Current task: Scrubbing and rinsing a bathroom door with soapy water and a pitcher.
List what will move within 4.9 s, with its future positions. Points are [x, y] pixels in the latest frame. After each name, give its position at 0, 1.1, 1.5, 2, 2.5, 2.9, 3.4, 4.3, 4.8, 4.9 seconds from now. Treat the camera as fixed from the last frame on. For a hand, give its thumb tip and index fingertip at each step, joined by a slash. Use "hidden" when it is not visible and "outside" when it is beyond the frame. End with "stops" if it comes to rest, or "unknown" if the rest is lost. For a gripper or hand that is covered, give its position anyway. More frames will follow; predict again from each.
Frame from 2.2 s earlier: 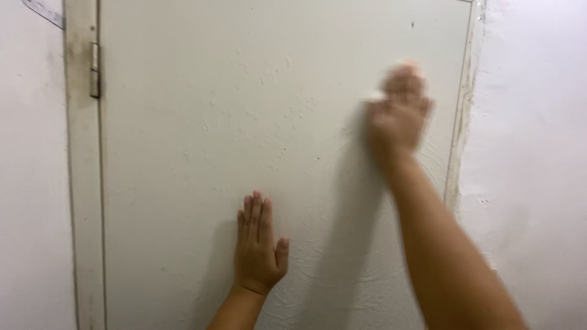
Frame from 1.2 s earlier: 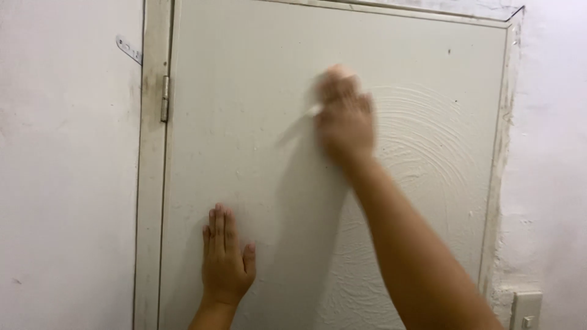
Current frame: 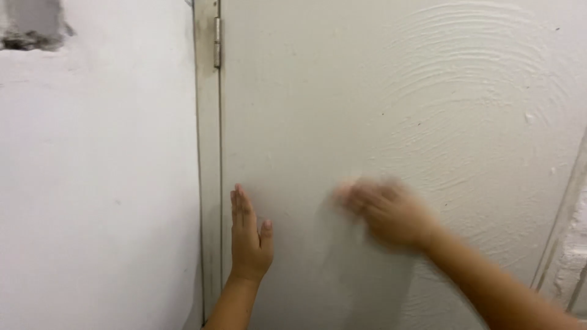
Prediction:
small soapy white-pink scrub cloth: [350, 191] [261, 112] [238, 182] [265, 312] [256, 210] [273, 328] [523, 300] outside outside outside
left hand: [267, 217]/[241, 188] [233, 258]/[218, 229] [231, 264]/[215, 236] [231, 288]/[223, 258] [232, 316]/[224, 289] outside/[255, 315] [356, 314]/[313, 271] [404, 324]/[368, 286] outside outside
right hand: [364, 221]/[341, 193] [261, 144]/[254, 115] [246, 205]/[231, 182] outside/[257, 318] [259, 235]/[250, 213] outside/[265, 329] [494, 296]/[540, 298] outside outside outside

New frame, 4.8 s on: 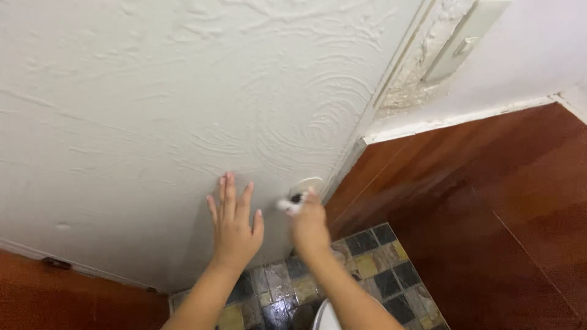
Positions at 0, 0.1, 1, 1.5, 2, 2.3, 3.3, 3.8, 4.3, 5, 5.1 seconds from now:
small soapy white-pink scrub cloth: [295, 203] [296, 202] [288, 227] [315, 232] [278, 219] [277, 222] [301, 245] [311, 236] [300, 226] [316, 228] [319, 239]
left hand: [257, 212]/[249, 184] [262, 218]/[255, 191] [269, 218]/[270, 198] [254, 223]/[259, 203] [244, 225]/[254, 205] [244, 226]/[256, 205] [252, 217]/[274, 200] [296, 204]/[299, 214] [313, 215]/[320, 224] [312, 205]/[324, 214] [304, 215]/[323, 228]
right hand: [293, 211]/[314, 192] [288, 205]/[314, 194] [288, 209]/[306, 207] [320, 218]/[305, 217] [282, 212]/[293, 206] [286, 213]/[283, 213] [311, 238]/[305, 228] [320, 236]/[326, 234] [317, 230]/[321, 222] [320, 233]/[314, 229] [325, 235]/[324, 231]

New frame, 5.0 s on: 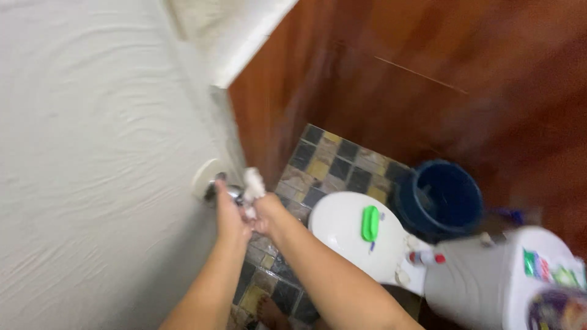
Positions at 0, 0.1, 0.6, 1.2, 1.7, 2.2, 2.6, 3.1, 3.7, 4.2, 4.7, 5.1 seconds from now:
small soapy white-pink scrub cloth: [253, 188] [261, 196] [389, 231] outside outside outside hidden hidden hidden hidden hidden hidden
gray plastic water dipper with handle: [426, 199] [426, 199] [426, 199] [426, 199] [426, 199] [426, 199] [426, 199] [426, 199] [448, 196] [447, 204] [442, 203] [443, 201]
left hand: [219, 181]/[240, 177] [222, 195]/[252, 187] [403, 242]/[397, 228] outside outside [445, 184]/[446, 183] [414, 194]/[415, 195] [399, 201]/[400, 201] [398, 205]/[399, 205] [396, 202]/[396, 202] [398, 195]/[397, 195] [395, 196]/[395, 196]
right hand: [256, 192]/[248, 193] [259, 192]/[255, 189] [415, 237]/[410, 231] outside outside [541, 214]/[543, 208] [463, 207]/[462, 204] [436, 219]/[436, 218] [441, 209]/[446, 199] [441, 218]/[454, 207] [441, 220]/[448, 215] [450, 214]/[451, 212]

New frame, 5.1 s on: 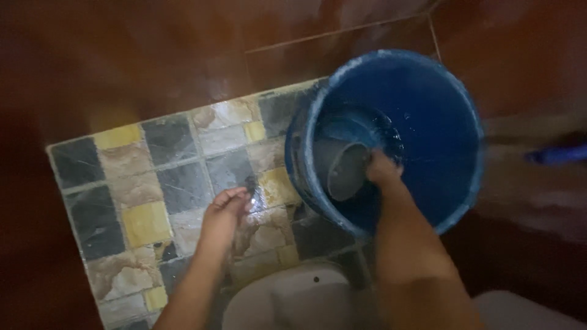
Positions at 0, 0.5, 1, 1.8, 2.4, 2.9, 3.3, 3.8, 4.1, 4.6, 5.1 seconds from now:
gray plastic water dipper with handle: [339, 170] [352, 157] hidden hidden hidden hidden hidden hidden hidden hidden hidden
left hand: [241, 196]/[245, 191] [219, 199]/[226, 193] [145, 229]/[159, 214] unknown
right hand: [369, 163]/[373, 155] [363, 164]/[361, 143] [391, 210]/[420, 187] unknown

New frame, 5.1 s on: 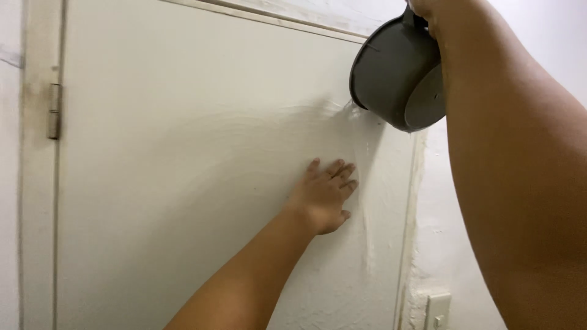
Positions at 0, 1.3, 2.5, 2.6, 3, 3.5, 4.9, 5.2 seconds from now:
gray plastic water dipper with handle: [402, 75] [411, 139] [405, 131] [403, 136] [397, 104] [314, 48] [269, 303] [217, 277]
left hand: [349, 214]/[355, 181] [356, 200]/[373, 169] [340, 270]/[361, 254] [339, 274]/[357, 263] [298, 223]/[316, 200] [263, 150]/[280, 119] [222, 277]/[222, 296] [161, 231]/[184, 274]
right hand: [458, 14]/[457, 30] [449, 38]/[444, 51] [439, 36]/[430, 56] [433, 41]/[426, 59] [409, 2]/[421, 23] outside [350, 269]/[343, 271] [311, 251]/[302, 221]

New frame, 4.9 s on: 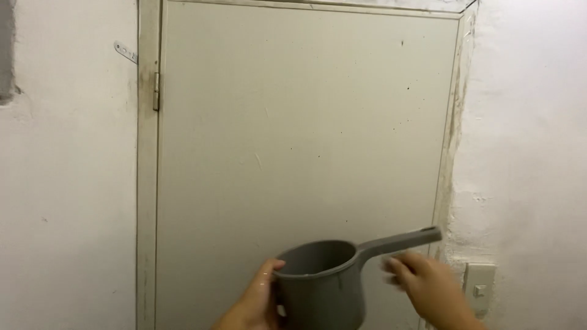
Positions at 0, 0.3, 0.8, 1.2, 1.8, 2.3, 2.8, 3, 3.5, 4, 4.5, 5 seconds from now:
gray plastic water dipper with handle: [320, 286] [273, 253] [254, 141] [232, 68] [218, 39] [259, 34] [228, 31] [196, 39] [206, 59] [162, 69] [139, 39] [156, 86]
left hand: [280, 258]/[282, 276] [235, 216]/[252, 251] [185, 160]/[213, 170] [223, 143]/[216, 145] [243, 165]/[209, 141] [288, 183]/[273, 150] [282, 180]/[272, 147] [249, 184]/[224, 153] [244, 226]/[213, 195] [209, 172]/[189, 140] [180, 144]/[145, 122] [169, 223]/[143, 209]
right hand: [393, 262]/[389, 265] [348, 239]/[338, 212] [317, 119]/[315, 111] [294, 70]/[297, 59] [269, 61]/[280, 49] [301, 64]/[311, 53] [275, 66]/[284, 51] [248, 70]/[256, 51] [256, 85]/[263, 69] [216, 75]/[226, 64] [202, 70]/[207, 59] [214, 107]/[230, 99]

